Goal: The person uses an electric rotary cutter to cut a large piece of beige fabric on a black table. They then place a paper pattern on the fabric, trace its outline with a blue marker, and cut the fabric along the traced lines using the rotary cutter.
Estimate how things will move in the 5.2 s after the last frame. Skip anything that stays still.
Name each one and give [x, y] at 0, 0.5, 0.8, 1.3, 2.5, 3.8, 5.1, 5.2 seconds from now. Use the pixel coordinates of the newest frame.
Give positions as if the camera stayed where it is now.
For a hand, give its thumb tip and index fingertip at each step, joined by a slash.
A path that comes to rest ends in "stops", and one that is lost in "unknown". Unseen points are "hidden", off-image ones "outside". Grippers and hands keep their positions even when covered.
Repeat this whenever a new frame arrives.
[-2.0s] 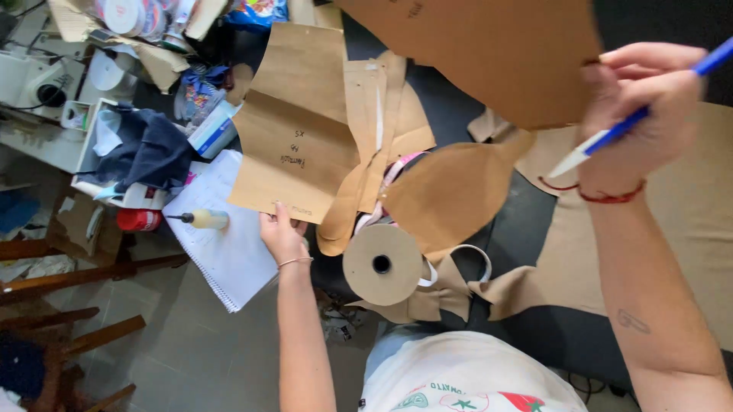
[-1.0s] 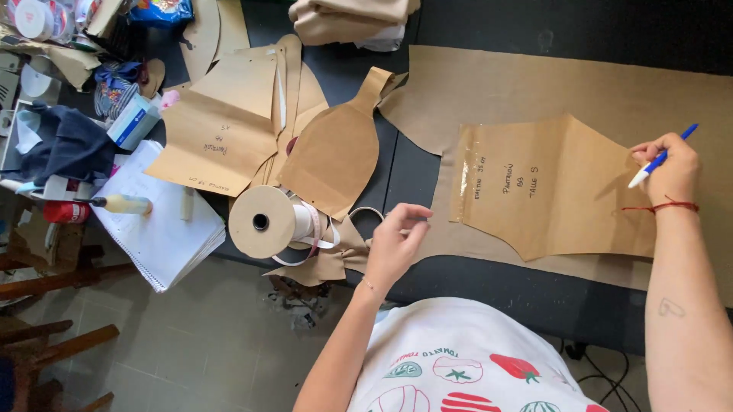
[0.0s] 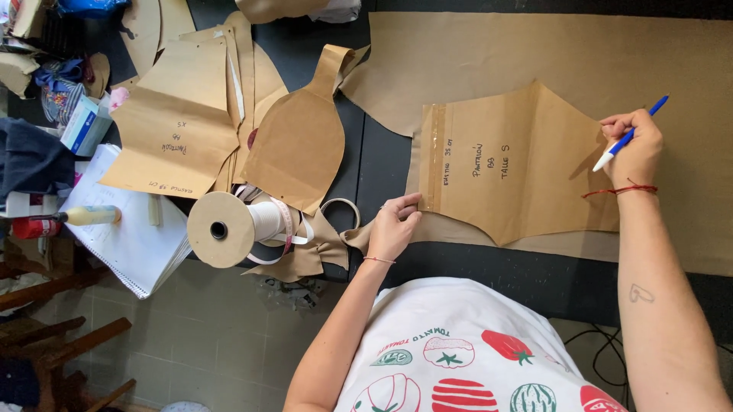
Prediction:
blue and white pen: [629, 135] [564, 149] [552, 163] [599, 92] [525, 53] [512, 46] [670, 206] [668, 206]
paddle-shaped brown paper pattern: [298, 144] [298, 144] [287, 109] [463, 46] [452, 47] [440, 46] [449, 58] [449, 58]
left hand: [415, 214]/[421, 196] [390, 168]/[369, 145] [365, 152]/[322, 118] [454, 106]/[478, 89] [386, 88]/[377, 80] [378, 92]/[369, 80] [429, 190]/[422, 172] [430, 191]/[423, 173]
right hand: [614, 136]/[615, 132] [535, 135]/[548, 135] [519, 144]/[525, 143] [582, 58]/[596, 77] [501, 68]/[512, 50] [488, 52]/[498, 41] [631, 192]/[660, 191] [630, 192]/[659, 190]

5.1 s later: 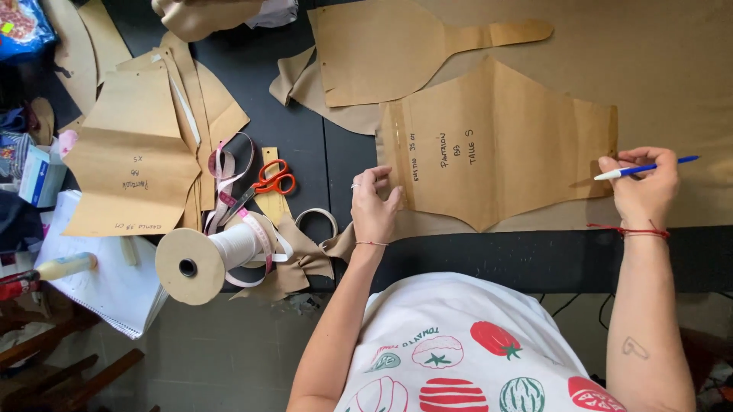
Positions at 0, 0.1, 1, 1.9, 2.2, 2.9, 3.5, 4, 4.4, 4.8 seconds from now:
blue and white pen: [644, 168] [642, 168] [643, 167] [642, 172] [642, 171] [709, 166] [648, 118] [638, 112] [638, 114] [645, 131]
brown paper trouser pattern, size S: [495, 147] [494, 145] [487, 147] [495, 147] [493, 146] [548, 96] [498, 153] [499, 142] [497, 143] [491, 144]
left hand: [398, 190]/[388, 173] [399, 191]/[389, 174] [396, 185]/[400, 167] [391, 184]/[397, 168] [390, 185]/[395, 167] [396, 166]/[387, 176] [389, 182]/[385, 159] [389, 170]/[366, 162] [389, 166]/[367, 160] [392, 164]/[374, 158]
right hand: [604, 159]/[633, 154] [603, 158]/[631, 152] [610, 161]/[636, 155] [608, 163]/[635, 160] [607, 161]/[632, 160] [703, 150]/[721, 143] [608, 119]/[645, 109] [607, 107]/[638, 103] [607, 110]/[636, 107] [615, 125]/[644, 124]

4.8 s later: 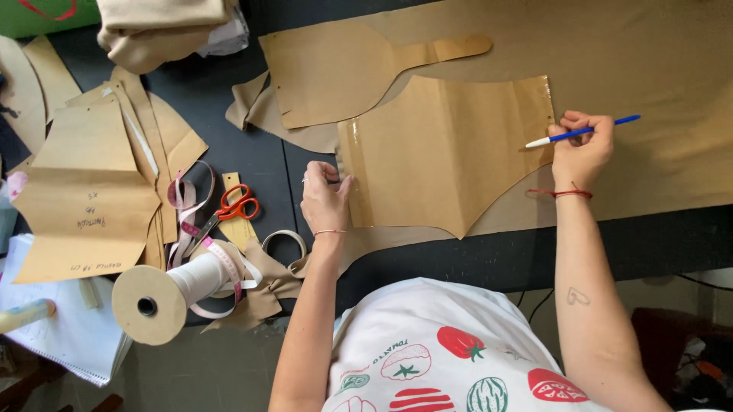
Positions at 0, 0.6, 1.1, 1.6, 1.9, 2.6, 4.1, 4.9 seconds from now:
blue and white pen: [580, 132] [585, 180] [586, 175] [587, 172] [591, 171] [509, 246] [585, 168] [586, 161]
brown paper trouser pattern, size S: [447, 153] [452, 162] [454, 162] [452, 162] [457, 165] [511, 143] [455, 161] [457, 152]
left hand: [350, 180]/[332, 176] [351, 175]/[334, 167] [349, 179]/[333, 172] [352, 179]/[333, 174] [350, 179]/[345, 176] [379, 199]/[407, 188] [352, 182]/[330, 179] [353, 176]/[335, 176]
right hand: [553, 127]/[577, 126] [552, 177]/[580, 173] [553, 172]/[581, 170] [554, 169]/[583, 167] [563, 175]/[586, 165] [471, 242]/[492, 258] [560, 159]/[582, 163] [561, 149]/[584, 158]

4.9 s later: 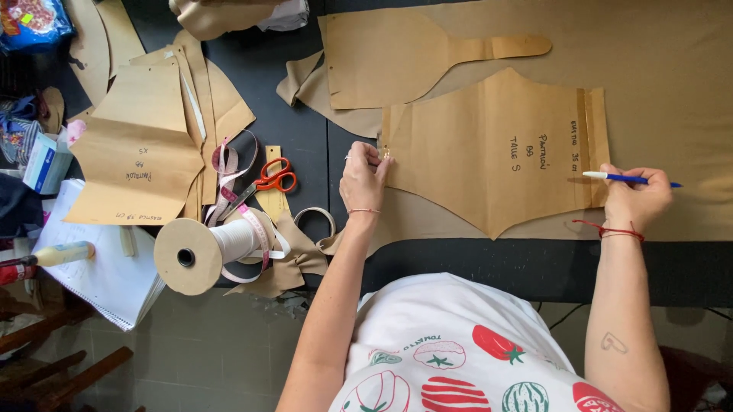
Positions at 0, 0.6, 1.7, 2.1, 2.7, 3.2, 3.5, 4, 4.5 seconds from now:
blue and white pen: [630, 179] [632, 178] [627, 173] [629, 175] [632, 169] [633, 176] [636, 175] [638, 176] [566, 197]
left hand: [390, 162]/[374, 159] [392, 165]/[373, 163] [386, 167]/[373, 163] [485, 198]/[479, 151] [509, 210]/[491, 148] [504, 208]/[489, 145] [501, 205]/[488, 140] [505, 205]/[490, 140] [507, 200]/[497, 138]
right hand: [605, 164]/[628, 175] [607, 162]/[632, 171] [602, 159]/[624, 168] [604, 160]/[625, 170] [604, 161]/[627, 165] [606, 168]/[631, 169] [607, 167]/[632, 169] [608, 166]/[633, 169] [523, 199]/[560, 193]

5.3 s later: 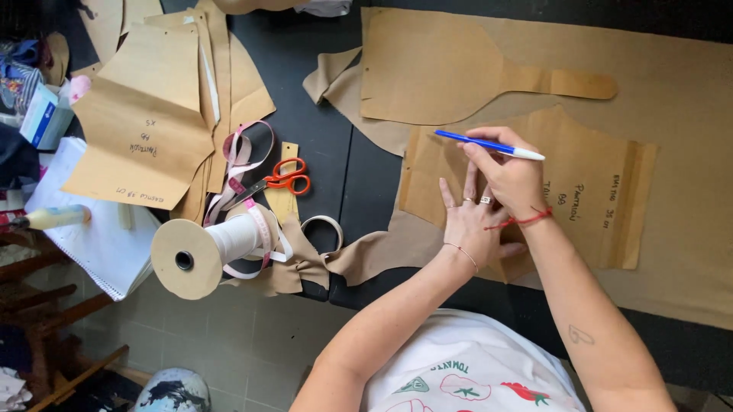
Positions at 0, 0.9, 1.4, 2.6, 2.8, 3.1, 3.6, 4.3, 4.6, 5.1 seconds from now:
blue and white pen: [490, 144] [619, 100] [642, 137] [697, 350] [695, 319] [586, 287] [647, 272] [454, 248] [458, 245] [578, 285]
left hand: [521, 252]/[524, 192] [521, 249]/[531, 181] [527, 249]/[540, 182] [614, 256]/[632, 207] [578, 251]/[589, 235] [519, 270]/[544, 256] [513, 276]/[542, 261] [393, 210]/[406, 216] [390, 209]/[409, 216] [392, 211]/[402, 218]
right hand: [467, 145]/[474, 134] [590, 97]/[594, 100] [624, 124]/[622, 129] [681, 325]/[688, 321] [657, 305]/[665, 301] [563, 292]/[565, 284] [617, 276]/[619, 268] [438, 248]/[436, 237] [444, 246]/[441, 237] [554, 276]/[556, 268]

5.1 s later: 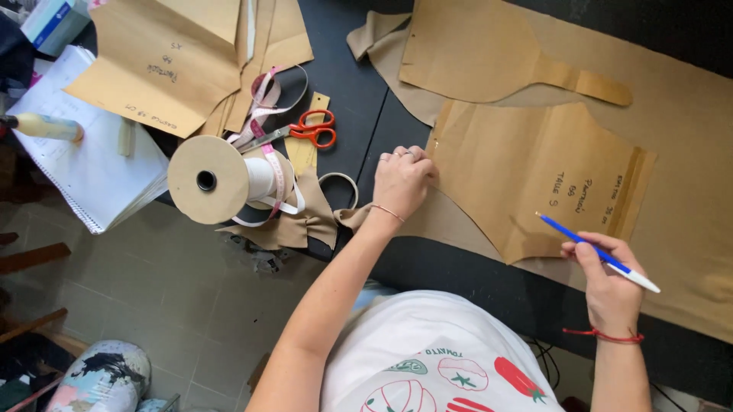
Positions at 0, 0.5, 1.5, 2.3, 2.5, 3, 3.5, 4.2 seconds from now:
blue and white pen: [597, 252] [528, 15] outside [476, 26] [449, 48] [535, 56] [595, 37] [698, 68]
left hand: [421, 170]/[431, 176] [481, 86]/[461, 37] [478, 82]/[460, 32] [404, 48]/[422, 38] [413, 50]/[426, 44] [410, 50]/[431, 49] [476, 55]/[479, 62] [588, 82]/[607, 78]
right hand: [575, 242]/[577, 236] [512, 15]/[509, 8] outside [454, 33]/[448, 31] [433, 52]/[427, 48] [511, 69]/[507, 61] [567, 53]/[565, 45] [667, 76]/[662, 73]

